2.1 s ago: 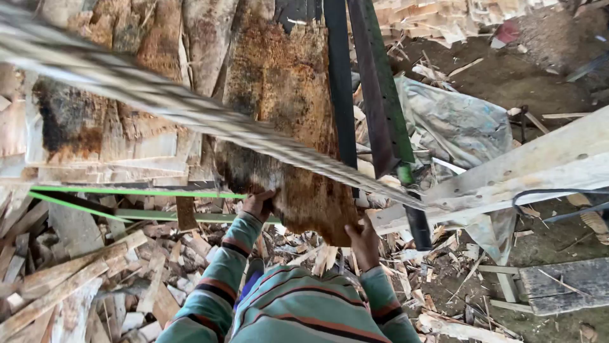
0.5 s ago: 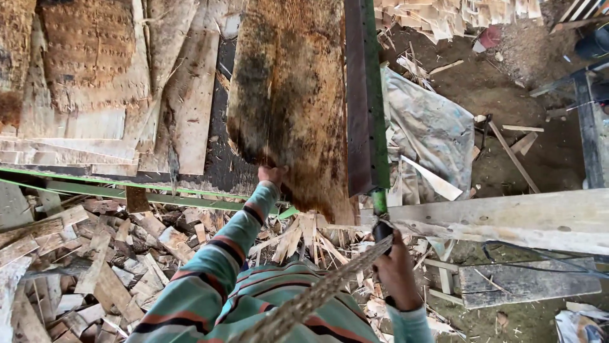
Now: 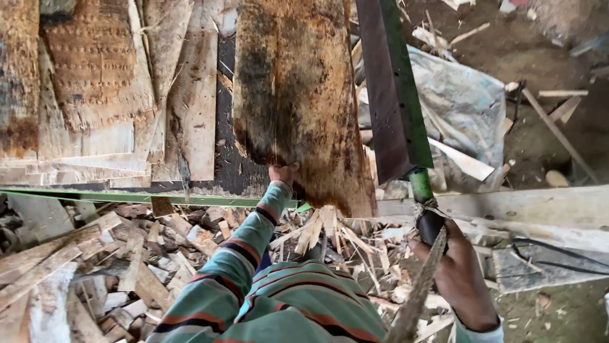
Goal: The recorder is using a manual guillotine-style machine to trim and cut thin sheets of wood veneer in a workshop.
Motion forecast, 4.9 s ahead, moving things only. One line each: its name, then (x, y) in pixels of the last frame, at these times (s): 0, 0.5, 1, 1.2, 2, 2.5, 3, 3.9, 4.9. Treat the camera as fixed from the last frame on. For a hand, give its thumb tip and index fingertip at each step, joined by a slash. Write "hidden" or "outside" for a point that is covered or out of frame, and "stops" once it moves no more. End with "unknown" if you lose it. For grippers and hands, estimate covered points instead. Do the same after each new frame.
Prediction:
large stained veneer sheet: (297, 86) (296, 80) (284, 116) (282, 107) (281, 124) (281, 116) (283, 103) (284, 113) (288, 125)
green guillotine blade lever: (392, 91) (367, 111) (364, 101) (372, 96) stops
left hand: (297, 163)/(291, 169) (297, 166)/(295, 167) (273, 207)/(271, 206) (237, 199)/(243, 197) (251, 201)/(216, 180) (253, 191)/(234, 170) (275, 184)/(253, 167) (216, 205)/(234, 200) (233, 233)/(236, 225)
right hand: (415, 243)/(424, 231) (367, 248)/(376, 233) (383, 248)/(389, 234) (365, 257)/(369, 243) (321, 249)/(319, 230) (316, 230)/(316, 217) (313, 221)/(316, 201) (287, 231)/(291, 214) (317, 211)/(326, 218)

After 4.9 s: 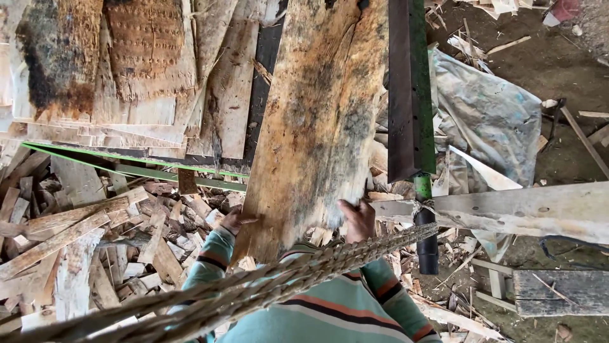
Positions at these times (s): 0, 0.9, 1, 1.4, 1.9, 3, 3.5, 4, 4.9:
large stained veneer sheet: (319, 119) (317, 88) (318, 85) (319, 86) (318, 93) (237, 135) (230, 148) (192, 163) (207, 97)
green guillotine blade lever: (410, 95) (403, 89) (403, 88) (405, 89) (404, 96) (391, 86) (395, 87) (413, 95) (409, 92)
left hand: (257, 218)/(260, 212) (270, 170)/(269, 161) (272, 165)/(271, 156) (273, 167)/(271, 158) (270, 177)/(269, 167) (170, 240)/(177, 244) (148, 209)/(154, 213) (167, 172)/(173, 176) (165, 131)/(171, 138)
right hand: (342, 203)/(350, 211) (411, 233)/(411, 218) (405, 240)/(411, 222) (410, 239)/(413, 224) (399, 238)/(409, 219) (394, 232)/(404, 225) (403, 232)/(407, 225) (424, 242)/(428, 226) (407, 235)/(417, 226)

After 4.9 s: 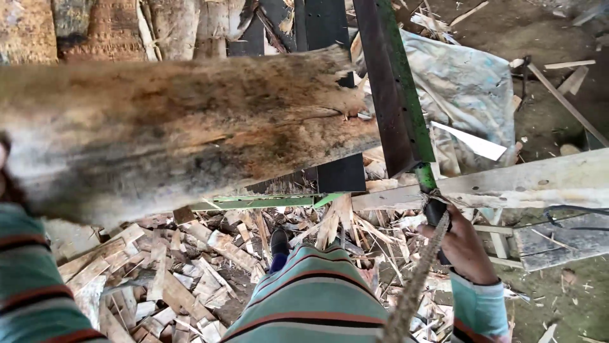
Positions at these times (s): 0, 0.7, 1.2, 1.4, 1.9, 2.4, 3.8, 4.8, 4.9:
large stained veneer sheet: (190, 133) (218, 113) (220, 116) (219, 112) (227, 113) (223, 122) (228, 137) (216, 168) (199, 167)
green guillotine blade lever: (392, 86) (389, 92) (390, 97) (385, 99) (390, 96) (384, 94) (371, 108) (368, 70) (369, 70)
left hand: (155, 176)/(163, 181) (248, 166)/(253, 169) (240, 160)/(243, 164) (243, 156)/(243, 160) (248, 158)/(250, 163) (254, 167)/(256, 177) (451, 263)/(468, 228) (257, 184)/(257, 187) (254, 182)/(262, 187)
right hand: (422, 228)/(430, 216) (419, 228)/(429, 215) (422, 228)/(428, 211) (414, 226)/(422, 209) (417, 224)/(425, 207) (417, 225)/(424, 209) (426, 229)/(424, 211) (403, 237)/(406, 234) (407, 235)/(408, 230)

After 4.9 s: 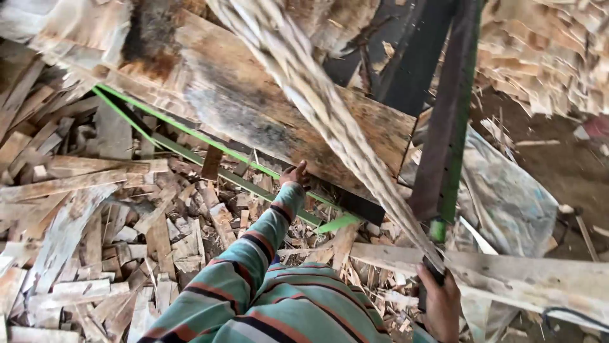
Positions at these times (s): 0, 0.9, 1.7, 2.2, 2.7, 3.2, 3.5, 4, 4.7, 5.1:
large stained veneer sheet: (285, 114) (266, 136) (297, 39) (308, 78) (271, 106) (256, 117) (247, 123) (276, 106) (284, 119) (289, 59)
green guillotine blade lever: (447, 124) (467, 117) stops
left hand: (304, 160)/(306, 169) (265, 157)/(254, 149) (239, 61)/(250, 37) (240, 39)/(245, 13) (220, 178)/(229, 188) (177, 155)/(178, 155) (157, 147)/(160, 137) (172, 115)/(182, 112) (186, 59)/(197, 50) (172, 24)/(184, 11)
right hand: (423, 267)/(423, 266) (346, 217)/(364, 203) (337, 136)/(331, 123) (296, 162)/(290, 161) (303, 192)/(300, 190) (332, 172)/(319, 164) (332, 172)/(322, 167) (318, 204)/(310, 197) (318, 189)/(314, 195) (348, 122)/(343, 117)

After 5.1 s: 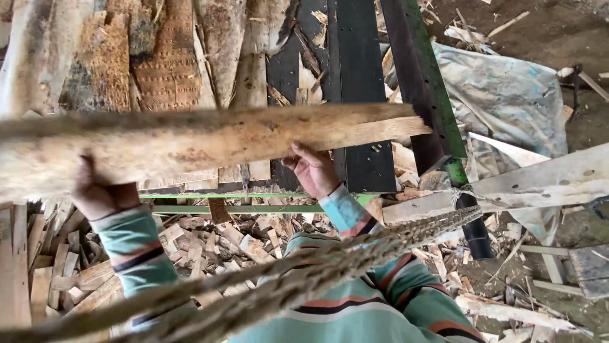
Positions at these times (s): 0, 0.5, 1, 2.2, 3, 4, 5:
large stained veneer sheet: (205, 143) (251, 157) (274, 134) (270, 123) (271, 124) (321, 97) (300, 117)
green guillotine blade lever: (421, 86) (421, 86) (421, 86) (412, 96) (403, 94) (401, 70) (401, 70)
left hand: (74, 158)/(81, 135) (187, 193)/(192, 196) (227, 163)/(228, 164) (227, 150)/(229, 152) (233, 151)/(238, 154) (272, 7)/outside (259, 199)/(256, 198)
right hand: (301, 145)/(295, 143) (315, 200)/(315, 201) (347, 199)/(341, 196) (427, 228)/(432, 218) (422, 222)/(428, 208) (394, 216)/(378, 212) (392, 212)/(388, 208)

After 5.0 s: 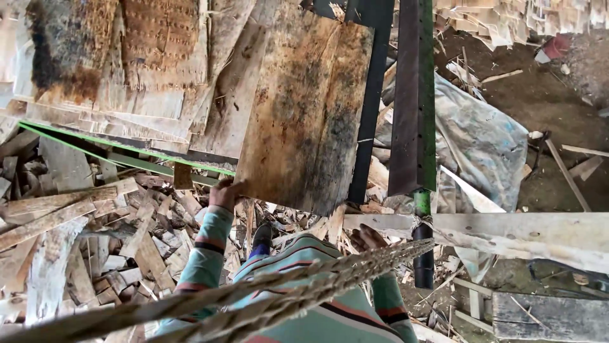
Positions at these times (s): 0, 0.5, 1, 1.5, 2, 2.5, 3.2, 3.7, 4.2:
large stained veneer sheet: (306, 112) (300, 120) (285, 133) (114, 153) outside outside hidden hidden hidden
small dark-stained veneer piece: (71, 43) (71, 43) (71, 43) (71, 43) (71, 43) (71, 43) (71, 43) (71, 43) outside
left hand: (240, 180)/(238, 178) (241, 177)/(236, 172) (234, 182)/(250, 177) (176, 268)/(164, 253) outside (60, 287)/(70, 275) (187, 198)/(184, 191) (142, 66)/(114, 41) (134, 57)/(128, 52)
right hand: (365, 231)/(363, 225) (339, 222)/(338, 212) (323, 224)/(325, 212) (289, 206)/(288, 188) (17, 270)/outside (301, 222)/(300, 224) (311, 193)/(301, 198) outside outside

